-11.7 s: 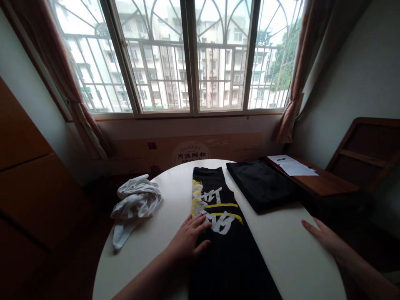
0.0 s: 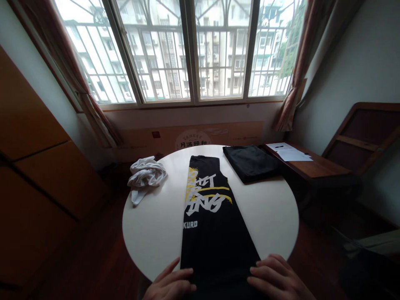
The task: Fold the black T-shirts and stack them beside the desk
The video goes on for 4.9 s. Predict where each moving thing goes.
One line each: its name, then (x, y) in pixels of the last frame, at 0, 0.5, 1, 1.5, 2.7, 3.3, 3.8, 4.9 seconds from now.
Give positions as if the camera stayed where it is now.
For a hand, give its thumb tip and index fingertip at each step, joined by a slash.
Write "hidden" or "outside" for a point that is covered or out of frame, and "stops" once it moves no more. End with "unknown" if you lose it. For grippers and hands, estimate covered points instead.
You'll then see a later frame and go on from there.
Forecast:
black printed sleeveless T-shirt: (214, 225) (215, 233) (216, 243) (212, 209) (211, 202) (208, 196) (210, 196) (212, 200)

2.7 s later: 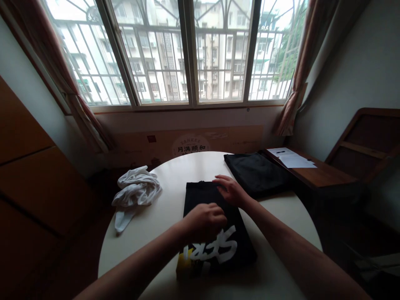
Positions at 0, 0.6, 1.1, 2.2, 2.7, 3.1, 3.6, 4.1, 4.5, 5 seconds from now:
black printed sleeveless T-shirt: (214, 229) (212, 223) (214, 223) (216, 225) (217, 226) (216, 225) (213, 220) (264, 176) (283, 164) (256, 175)
left hand: (222, 222)/(224, 223) (239, 282)/(258, 276) (240, 277)/(244, 272) (193, 197)/(193, 191) (190, 196)/(185, 189) (189, 197)/(189, 195) (195, 197)/(196, 181) (247, 173)/(262, 148) (260, 150)/(271, 129) (239, 166)/(236, 153)
right hand: (219, 188)/(212, 182) (200, 206)/(194, 195) (206, 185)/(204, 175) (217, 189)/(216, 184) (219, 185)/(218, 174) (226, 190)/(227, 181) (225, 194)/(220, 178) (294, 165)/(293, 147) (292, 141)/(288, 128) (261, 159)/(253, 151)

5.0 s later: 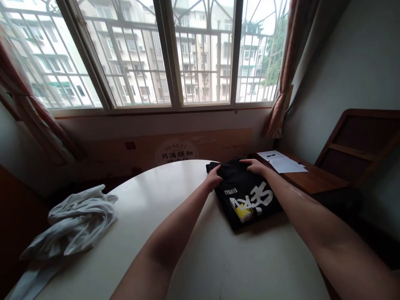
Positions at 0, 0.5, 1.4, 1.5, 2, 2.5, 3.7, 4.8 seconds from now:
left hand: (222, 181)/(220, 164) (223, 179)/(224, 168) (241, 223)/(244, 211) (240, 226)/(244, 213) (246, 244)/(249, 215) (248, 249)/(249, 215) (221, 263)/(216, 261) (198, 252)/(192, 258)
right hand: (249, 171)/(240, 161) (250, 170)/(243, 162) (274, 204)/(264, 206) (275, 204)/(262, 205) (227, 188)/(226, 177) (218, 176)/(218, 166) (230, 178)/(225, 163) (202, 222)/(193, 224)

